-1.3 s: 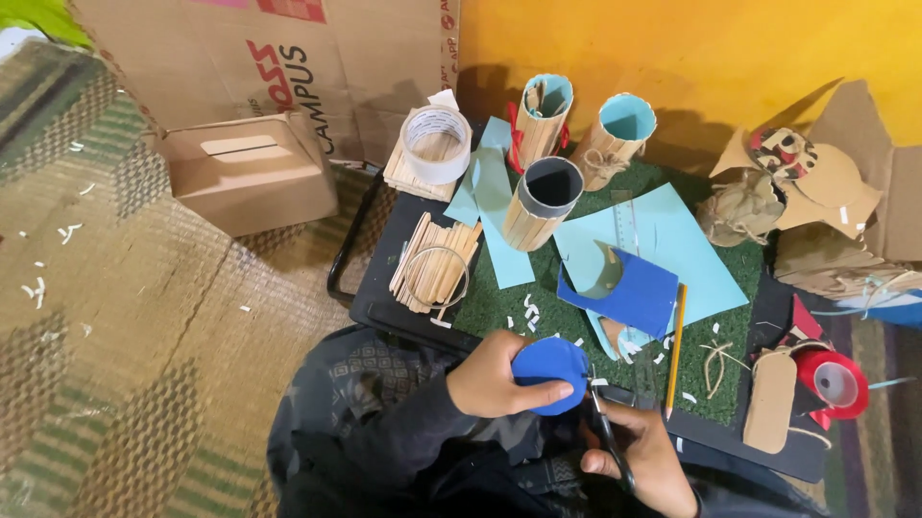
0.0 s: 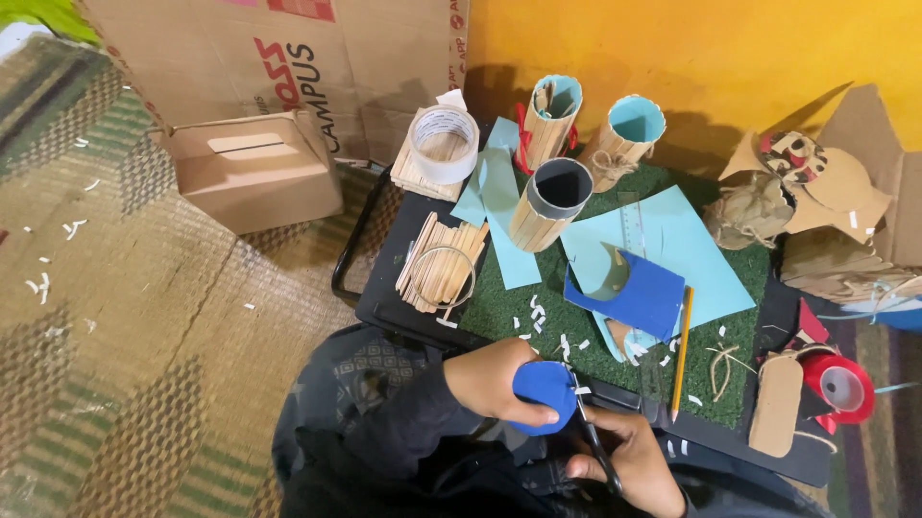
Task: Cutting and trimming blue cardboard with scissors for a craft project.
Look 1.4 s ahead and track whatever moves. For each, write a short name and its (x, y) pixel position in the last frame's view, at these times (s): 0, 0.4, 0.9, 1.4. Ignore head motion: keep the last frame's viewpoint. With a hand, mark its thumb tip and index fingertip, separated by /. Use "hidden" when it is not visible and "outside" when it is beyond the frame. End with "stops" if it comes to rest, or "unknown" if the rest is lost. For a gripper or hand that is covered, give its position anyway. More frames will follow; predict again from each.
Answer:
blue cardboard circle: (545, 396) (535, 403) (527, 403) (524, 400)
black-handled scissors: (594, 436) (588, 442) (579, 440) (575, 436)
left hand: (545, 418)/(527, 408) (534, 426)/(521, 413) (527, 424)/(509, 412) (522, 423)/(511, 409)
right hand: (565, 470)/(561, 414) (567, 479)/(551, 432) (555, 474)/(545, 417) (552, 469)/(547, 417)

